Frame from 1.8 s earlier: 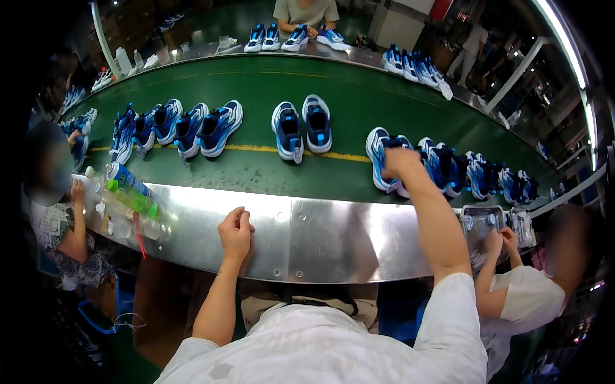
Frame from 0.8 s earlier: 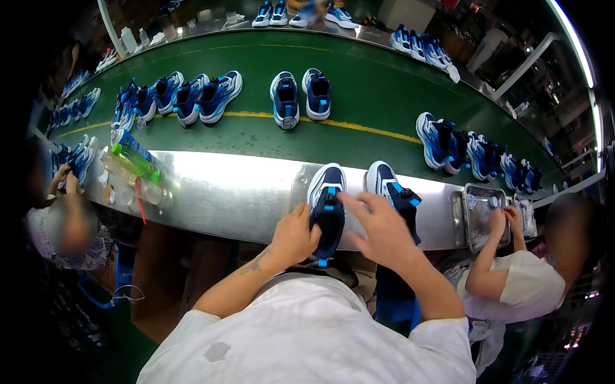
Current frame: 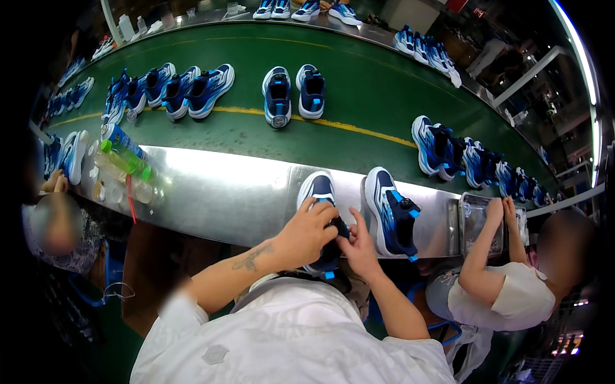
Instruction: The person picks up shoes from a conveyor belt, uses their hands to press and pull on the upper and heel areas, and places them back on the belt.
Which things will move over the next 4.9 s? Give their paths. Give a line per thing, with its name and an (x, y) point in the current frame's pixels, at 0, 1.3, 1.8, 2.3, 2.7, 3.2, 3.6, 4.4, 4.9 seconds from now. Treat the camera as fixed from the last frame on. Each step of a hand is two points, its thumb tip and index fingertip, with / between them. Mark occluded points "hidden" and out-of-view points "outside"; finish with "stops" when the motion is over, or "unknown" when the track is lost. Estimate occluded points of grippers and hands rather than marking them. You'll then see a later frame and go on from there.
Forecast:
blue and white sneaker: (320, 221) (319, 220) (319, 221) (321, 221) (321, 220) (322, 221) (242, 184) stops
blue and white sneaker: (391, 212) (391, 212) (391, 212) (391, 212) (391, 212) (391, 212) (393, 218) (345, 221) (334, 222)
left hand: (323, 244)/(329, 236) (309, 228)/(308, 208) (309, 230)/(309, 209) (307, 232)/(308, 208) (309, 231)/(307, 208) (305, 230)/(307, 209) (237, 190)/(228, 177) (318, 221)/(340, 200) (323, 234)/(336, 232)
right hand: (332, 242)/(346, 210) (322, 227)/(335, 218) (321, 227)/(333, 217) (323, 229)/(338, 222) (330, 228)/(335, 217) (314, 224)/(337, 227) (408, 221)/(395, 204) (328, 228)/(349, 192) (341, 234)/(350, 202)

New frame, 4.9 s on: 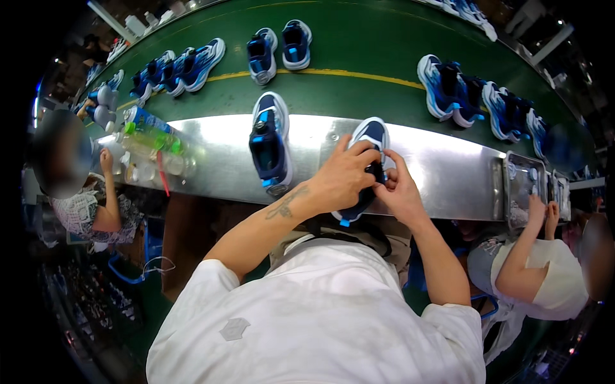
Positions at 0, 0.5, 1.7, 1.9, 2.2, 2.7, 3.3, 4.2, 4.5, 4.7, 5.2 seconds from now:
blue and white sneaker: (270, 142) (270, 142) (270, 142) (270, 142) (270, 142) (270, 142) (270, 142) (270, 142) (270, 142) (274, 146) (293, 127)
blue and white sneaker: (363, 171) (360, 171) (364, 173) (366, 173) (366, 172) (366, 173) (367, 171) (370, 177) (367, 180) (352, 164) (317, 110)
left hand: (356, 186)/(369, 184) (359, 174)/(361, 155) (358, 175)/(362, 157) (359, 175)/(363, 158) (357, 175)/(361, 160) (356, 176)/(362, 158) (355, 180)/(359, 161) (360, 182)/(363, 168) (357, 180)/(358, 165) (271, 121)/(257, 110) (275, 127)/(286, 126)
right hand: (375, 186)/(383, 152) (369, 175)/(374, 164) (368, 178)/(381, 170) (365, 179)/(382, 179) (364, 175)/(381, 171) (367, 184)/(384, 178) (367, 179)/(381, 169) (394, 168)/(400, 157) (352, 231)/(357, 202) (353, 213)/(335, 182) (315, 151)/(319, 121)

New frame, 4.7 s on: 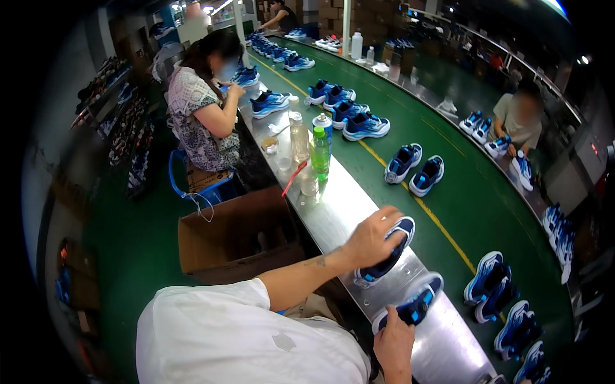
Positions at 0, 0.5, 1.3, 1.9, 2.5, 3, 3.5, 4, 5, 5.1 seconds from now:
blue and white sneaker: (385, 252) (401, 251) (433, 208) stops
blue and white sneaker: (413, 305) (425, 256) (453, 219) stops
blue and white sneaker: (484, 277) (484, 277) (484, 277) (467, 279) (452, 301) (431, 322) (434, 319) (428, 307) (418, 305) (419, 305)
blue and white sneaker: (497, 299) (497, 299) (485, 280) (468, 295) (451, 346) stops
left hand: (402, 240)/(400, 224) (389, 238)/(394, 244) (369, 232)/(372, 230) (378, 237)/(378, 231) (431, 288)/(412, 276) (391, 295)/(395, 291) (391, 299)/(419, 284) (398, 310)/(420, 297) (394, 305)/(405, 297) (394, 305)/(404, 297)
right hand: (380, 332)/(392, 306) (399, 278)/(417, 263) (464, 298)/(473, 282) (453, 292)/(455, 281) (440, 344)/(463, 322) (406, 303)/(412, 285) (395, 316)/(421, 294) (414, 324)/(429, 305) (405, 309)/(416, 310) (405, 310)/(416, 310)

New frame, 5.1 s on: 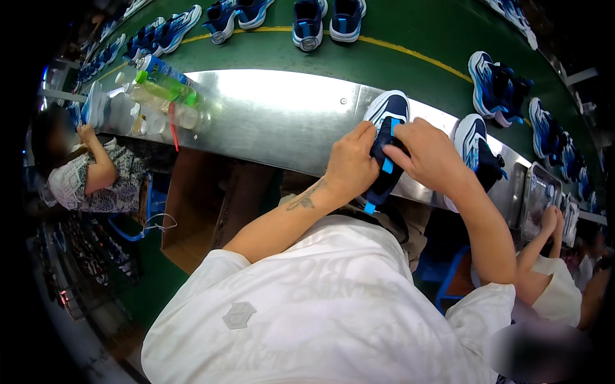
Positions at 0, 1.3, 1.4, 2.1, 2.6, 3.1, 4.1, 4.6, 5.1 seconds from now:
blue and white sneaker: (385, 149) (391, 151) (389, 151) (389, 151) (292, 103) stops
blue and white sneaker: (477, 157) (477, 157) (477, 157) (477, 157) (455, 165) (400, 160) (409, 168) stops
left hand: (370, 151)/(375, 135) (376, 155)/(380, 136) (374, 155)/(379, 135) (369, 151)/(374, 129) (345, 129)/(333, 94) (388, 167)/(390, 143) (393, 167)/(400, 145) (391, 168)/(399, 148) (389, 170)/(399, 144)
right hand: (386, 150)/(400, 142) (388, 150)/(411, 152) (385, 149)/(410, 156) (381, 147)/(403, 151) (463, 164)/(464, 151) (397, 167)/(393, 145) (409, 175)/(422, 165) stops

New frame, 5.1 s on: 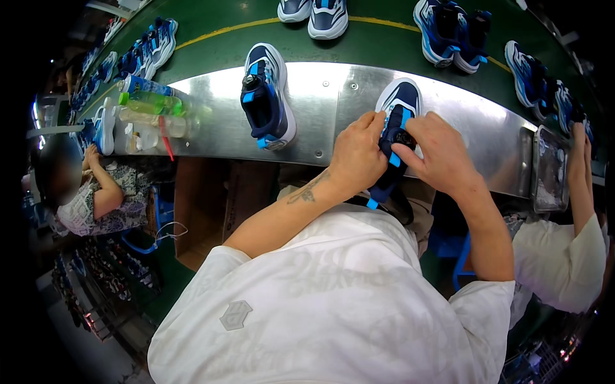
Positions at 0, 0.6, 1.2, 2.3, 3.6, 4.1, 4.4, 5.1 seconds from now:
blue and white sneaker: (395, 140) (394, 139) (391, 147) outside outside outside outside hidden
blue and white sneaker: (435, 32) (435, 32) (435, 32) (422, 26) (394, 138) (393, 140) (396, 141) (398, 143)
blue and white sneaker: (472, 42) (472, 42) (472, 42) (457, 38) (490, 130) stops
left hand: (377, 146)/(384, 116) (380, 147)/(383, 117) (379, 147)/(384, 121) (299, 91)/(304, 83) (382, 149)/(376, 126) (383, 146)/(382, 117) stops
right hand: (397, 149)/(413, 140) (393, 147)/(416, 139) (385, 144)/(414, 154) (414, 25)/(413, 2) (417, 162)/(402, 117) (411, 140)/(401, 120) (401, 147)/(414, 133) (402, 150)/(415, 140)

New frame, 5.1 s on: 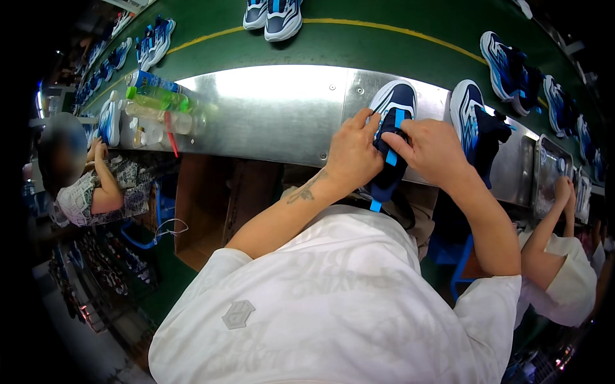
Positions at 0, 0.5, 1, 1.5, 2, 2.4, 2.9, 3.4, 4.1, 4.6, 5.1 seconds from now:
blue and white sneaker: (391, 142) (391, 143) (325, 102) (312, 99) stops
blue and white sneaker: (477, 130) (477, 130) (474, 139) (409, 141) (416, 140) (406, 142) (406, 142) (407, 144) (408, 146) stops
left hand: (374, 146)/(379, 117) (375, 148)/(379, 118) (319, 109)/(315, 96) (389, 143)/(385, 138) (414, 149)/(437, 140) (403, 144)/(421, 107) (396, 141)/(399, 123) (396, 143)/(400, 124) (395, 143)/(402, 123) (391, 148)/(399, 124) (396, 144)/(403, 127)
right hand: (394, 149)/(407, 139) (389, 143)/(405, 136) (490, 143)/(482, 113) (417, 142)/(408, 129) (415, 160)/(438, 125) (434, 166)/(438, 128) (412, 143)/(426, 133) (411, 147)/(423, 140) (414, 149)/(424, 138) (412, 153)/(431, 155) (422, 151)/(426, 138)

